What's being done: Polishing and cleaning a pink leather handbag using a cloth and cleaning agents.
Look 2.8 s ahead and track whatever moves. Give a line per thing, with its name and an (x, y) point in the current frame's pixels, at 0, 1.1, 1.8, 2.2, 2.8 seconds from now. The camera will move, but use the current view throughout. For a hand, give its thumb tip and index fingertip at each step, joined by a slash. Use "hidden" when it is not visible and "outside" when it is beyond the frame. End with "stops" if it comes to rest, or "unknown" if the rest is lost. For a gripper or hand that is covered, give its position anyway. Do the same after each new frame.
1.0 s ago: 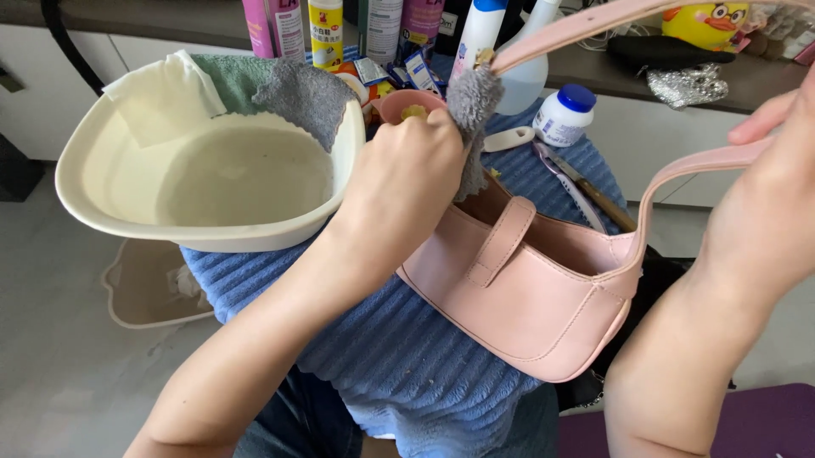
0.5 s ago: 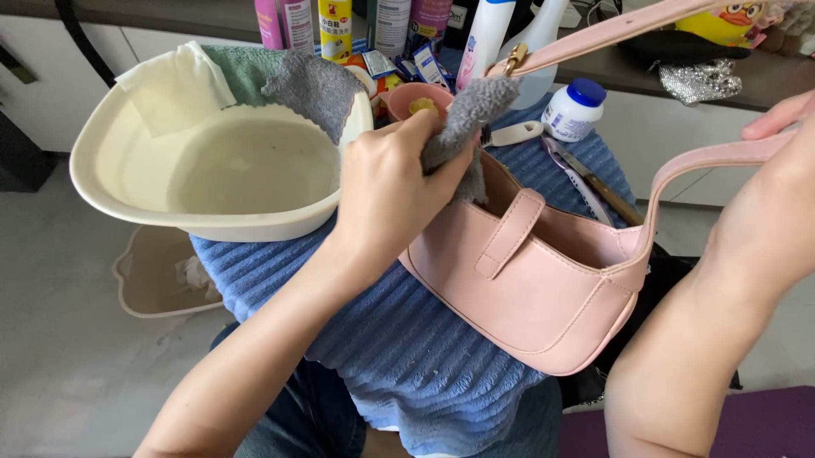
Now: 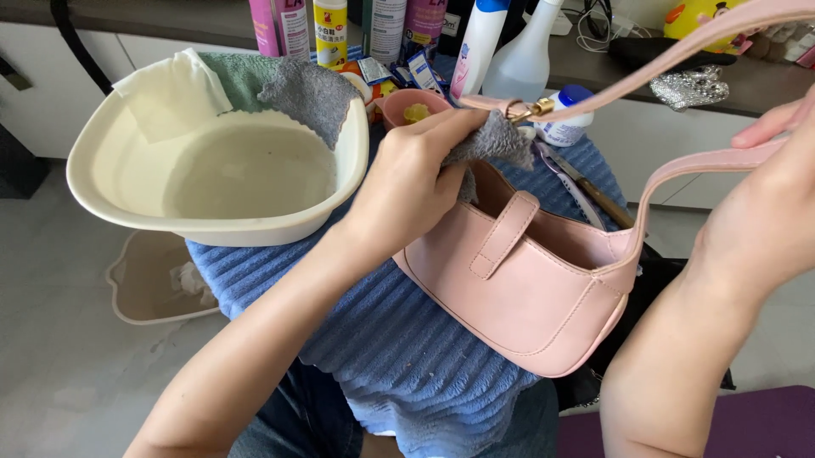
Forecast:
pink leather handbag: (520, 282) (535, 292) (517, 267) (508, 194) (508, 207)
gray fluffy cloth: (490, 142) (602, 169) (629, 130) (606, 132) (523, 257)
left hand: (444, 165)/(489, 116) (554, 154)/(626, 27) (513, 115)/(504, 122) (471, 125)/(433, 140) (499, 209)/(457, 187)
right hand: outside/(756, 153) (597, 167)/(714, 40) (735, 83)/(722, 57) (716, 86)/(723, 41) (565, 250)/(561, 248)

